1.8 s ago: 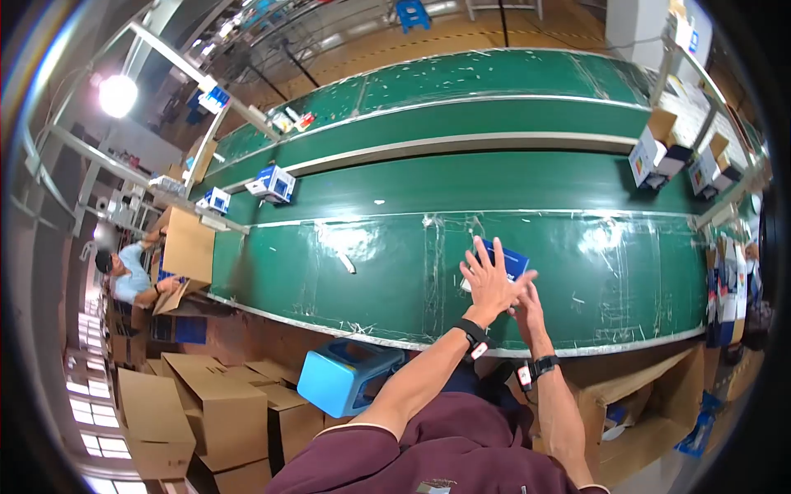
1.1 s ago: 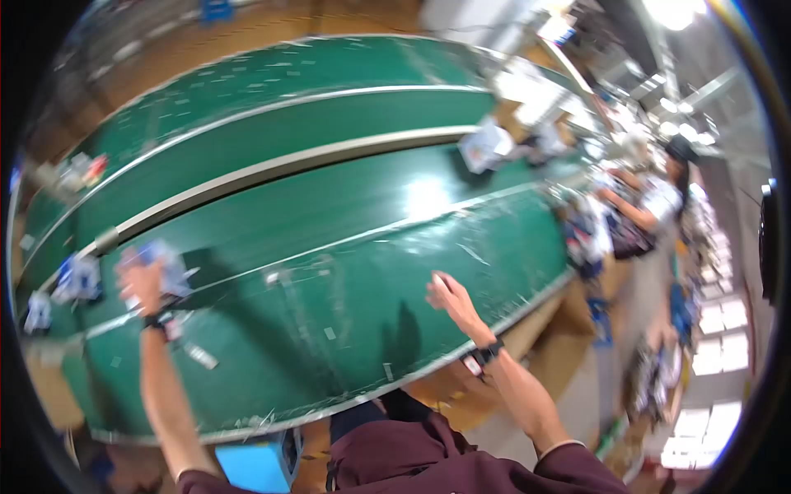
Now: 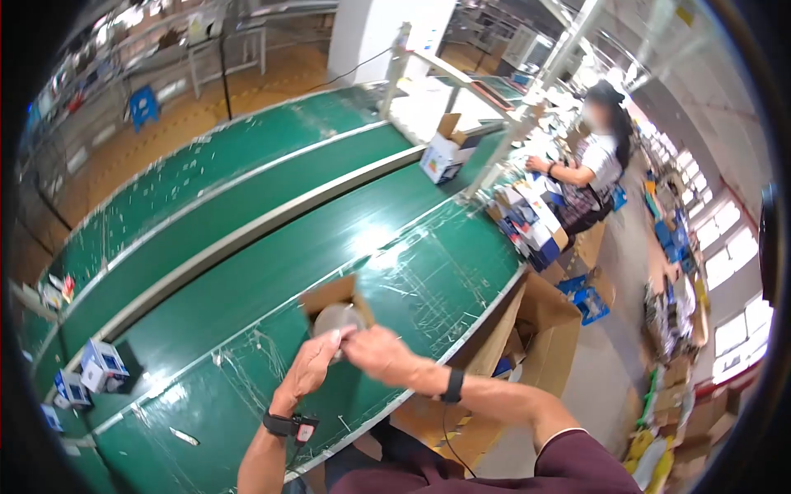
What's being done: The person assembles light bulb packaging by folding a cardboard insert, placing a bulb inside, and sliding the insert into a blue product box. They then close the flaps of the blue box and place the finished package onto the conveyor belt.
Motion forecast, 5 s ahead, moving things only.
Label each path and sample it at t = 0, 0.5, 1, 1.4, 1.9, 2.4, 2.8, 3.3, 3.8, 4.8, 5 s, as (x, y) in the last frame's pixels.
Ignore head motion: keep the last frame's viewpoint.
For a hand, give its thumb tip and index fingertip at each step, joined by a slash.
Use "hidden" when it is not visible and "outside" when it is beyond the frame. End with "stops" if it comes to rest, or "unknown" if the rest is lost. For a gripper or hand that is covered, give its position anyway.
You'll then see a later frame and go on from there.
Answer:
blue and white light bulb box: (337, 317) (328, 350) (327, 360) (326, 359) (334, 371) (339, 378) (334, 364) (330, 382) (338, 390) stops
left hand: (336, 342)/(345, 340) (349, 370)/(355, 376) (355, 381)/(353, 379) (357, 378)/(353, 376) (319, 368)/(321, 358) (316, 403)/(300, 379) (344, 418)/(342, 413) (362, 432)/(357, 422) (346, 428)/(346, 399) (341, 434)/(334, 416) (335, 423)/(312, 407)
right hand: (358, 353)/(351, 347) (369, 379)/(362, 371) (376, 394)/(369, 366) (371, 385)/(364, 368) (363, 387)/(356, 378) (358, 407)/(337, 372) (367, 402)/(364, 399) (352, 389)/(341, 358) (337, 370)/(322, 364) (377, 420)/(358, 407) (364, 410)/(353, 393)

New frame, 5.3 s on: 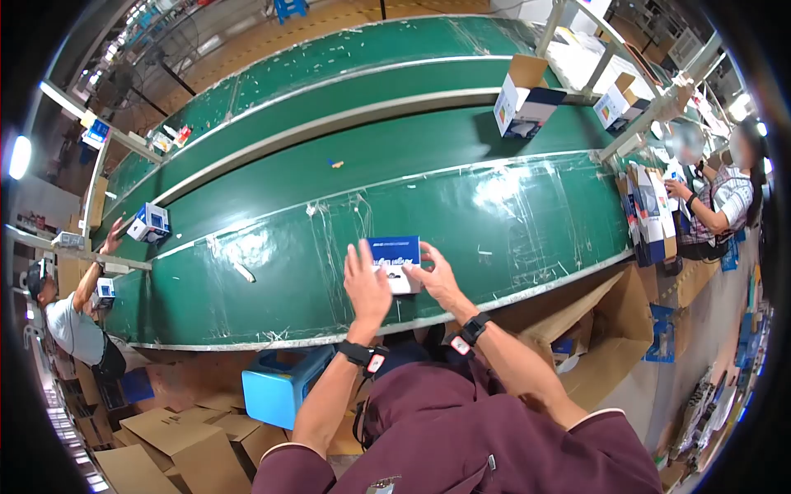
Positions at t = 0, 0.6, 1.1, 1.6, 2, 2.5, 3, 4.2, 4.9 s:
blue and white light bulb box: (394, 264) (280, 190) (234, 176) (210, 182) stops
blue and white light bulb box: (525, 104) (525, 104) (490, 97) (451, 183) (444, 236) (431, 246) (429, 247) (451, 256) (406, 225)
left hand: (390, 267)/(359, 244) (280, 191)/(257, 163) (227, 170)/(215, 153) (381, 176)/(387, 169) (453, 258)/(459, 263) (450, 265)/(445, 262) (316, 177)/(314, 163) (383, 270)/(374, 245) (382, 271)/(380, 239)
right hand: (407, 265)/(419, 243) (517, 185)/(529, 166) (519, 102)/(524, 91) (466, 218)/(462, 213) (469, 261)/(470, 254) (455, 271)/(458, 234) (448, 254)/(449, 237) (461, 292)/(455, 287) (418, 251)/(415, 253)

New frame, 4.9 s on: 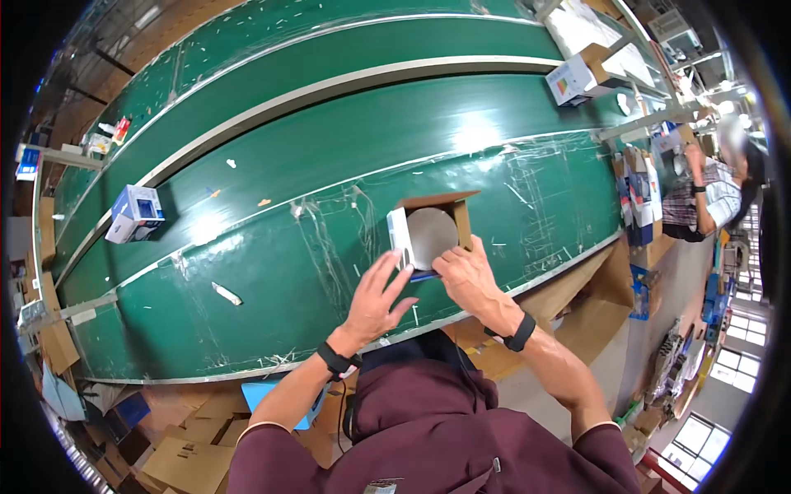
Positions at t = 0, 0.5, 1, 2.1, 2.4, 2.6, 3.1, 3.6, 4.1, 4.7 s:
blue and white light bulb box: (429, 237) (479, 264) (486, 271) (476, 289) (471, 277) (470, 267) (422, 212) (272, 154) (236, 148) (158, 274)
blue and white light bulb box: (581, 78) (581, 78) (581, 78) (581, 78) (581, 78) (581, 78) (581, 78) (529, 80) (502, 131) (447, 208)
left hand: (410, 298)/(409, 266) (433, 301)/(461, 279) (445, 297)/(462, 270) (441, 302)/(447, 283) (434, 275)/(409, 248) (459, 244)/(434, 214) (444, 215)/(407, 173) (276, 147)/(251, 117) (235, 133)/(204, 114) (483, 243)/(479, 253)
right hand: (448, 269)/(444, 272) (491, 253)/(492, 217) (492, 261)/(471, 246) (472, 301)/(467, 277) (460, 266)/(473, 232) (457, 257)/(465, 229) (434, 223)/(428, 207) (575, 85)/(577, 65) (556, 145)/(560, 138) (497, 256)/(500, 251)

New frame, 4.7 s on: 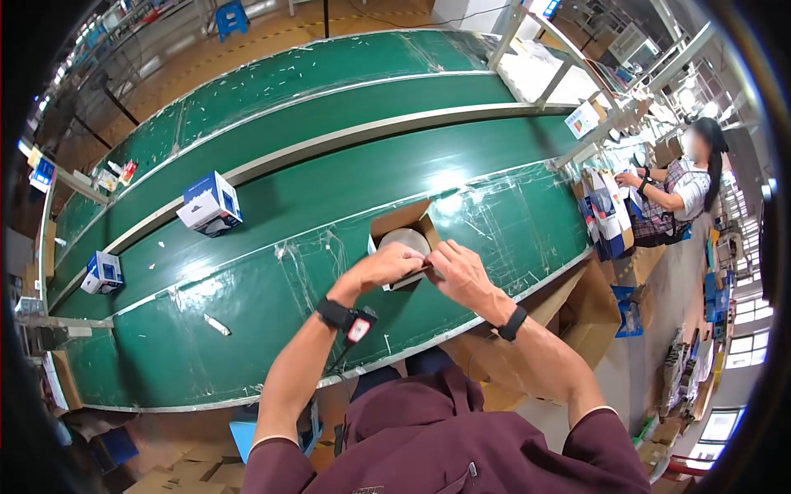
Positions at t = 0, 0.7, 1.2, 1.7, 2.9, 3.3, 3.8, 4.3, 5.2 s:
blue and white light bulb box: (404, 247) (404, 262) (400, 271) (397, 272) (397, 288) (392, 292) (395, 292) (396, 299) (385, 265)
left hand: (420, 261)/(421, 272) (422, 277)/(413, 276) (271, 210)/(263, 197) (408, 308)/(395, 273) (391, 329)/(402, 281) (385, 329)/(394, 304) (388, 330)/(391, 301) (382, 333)/(386, 313) (418, 275)/(391, 237)
right hand: (433, 270)/(434, 264) (426, 284)/(434, 251) (422, 289)/(422, 242) (427, 299)/(411, 267) (429, 247)/(409, 252) (404, 323)/(389, 291) (406, 310)/(394, 288) (420, 333)/(412, 310) (432, 287)/(414, 287)

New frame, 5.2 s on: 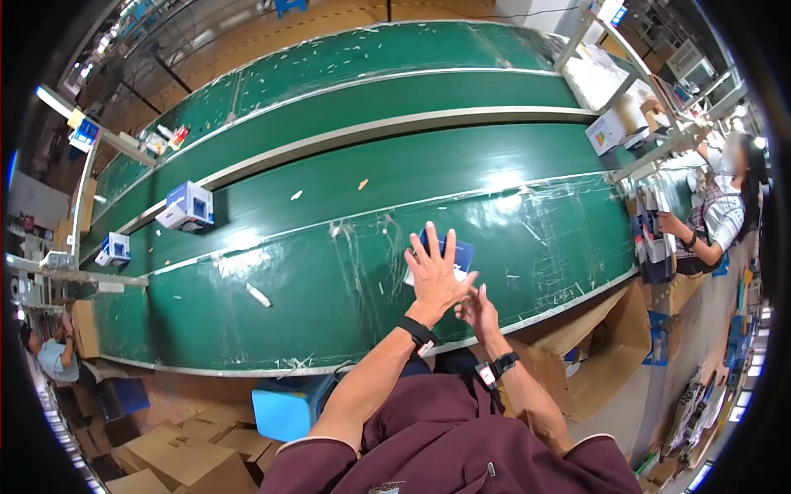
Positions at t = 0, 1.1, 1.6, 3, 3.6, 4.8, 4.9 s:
blue and white light bulb box: (441, 261) (286, 190) (287, 171) (236, 226) stops
blue and white light bulb box: (613, 128) (602, 121) (537, 186) (523, 283) (526, 276) (485, 294) (486, 298)
left hand: (471, 274)/(449, 231) (284, 172)/(265, 157) (283, 150)/(256, 138) (521, 275)/(513, 281) (518, 280)/(516, 273) (454, 323)/(457, 317) (452, 321)/(454, 316)
right hand: (481, 287)/(463, 285) (627, 132)/(628, 125) (554, 223)/(557, 221) (523, 297)/(533, 269) (526, 293)/(537, 266) (477, 326)/(482, 320) (481, 327)/(486, 312)

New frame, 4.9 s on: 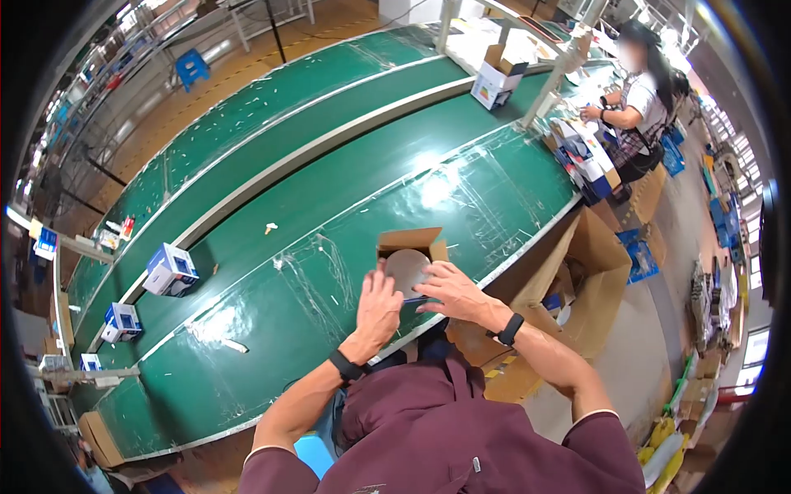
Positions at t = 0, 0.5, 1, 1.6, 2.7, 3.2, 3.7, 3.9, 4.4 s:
blue and white light bulb box: (409, 267) (404, 284) (407, 281) (405, 282) (414, 279) (414, 283) (411, 278) (407, 277) (403, 268)
left hand: (396, 306)/(396, 301) (410, 328)/(420, 286) (409, 316)/(417, 283) (401, 319)/(405, 289) (400, 316)/(402, 298) (396, 318)/(402, 294) (401, 305)/(398, 289) (395, 284)/(378, 259) (430, 264)/(403, 236)
right hand: (424, 300)/(422, 283) (414, 276)/(417, 256) (423, 301)/(413, 274) (426, 293)/(412, 281) (429, 302)/(408, 271) (432, 305)/(407, 276) (429, 290)/(430, 252) (429, 286)/(429, 259) (428, 274)/(422, 265)

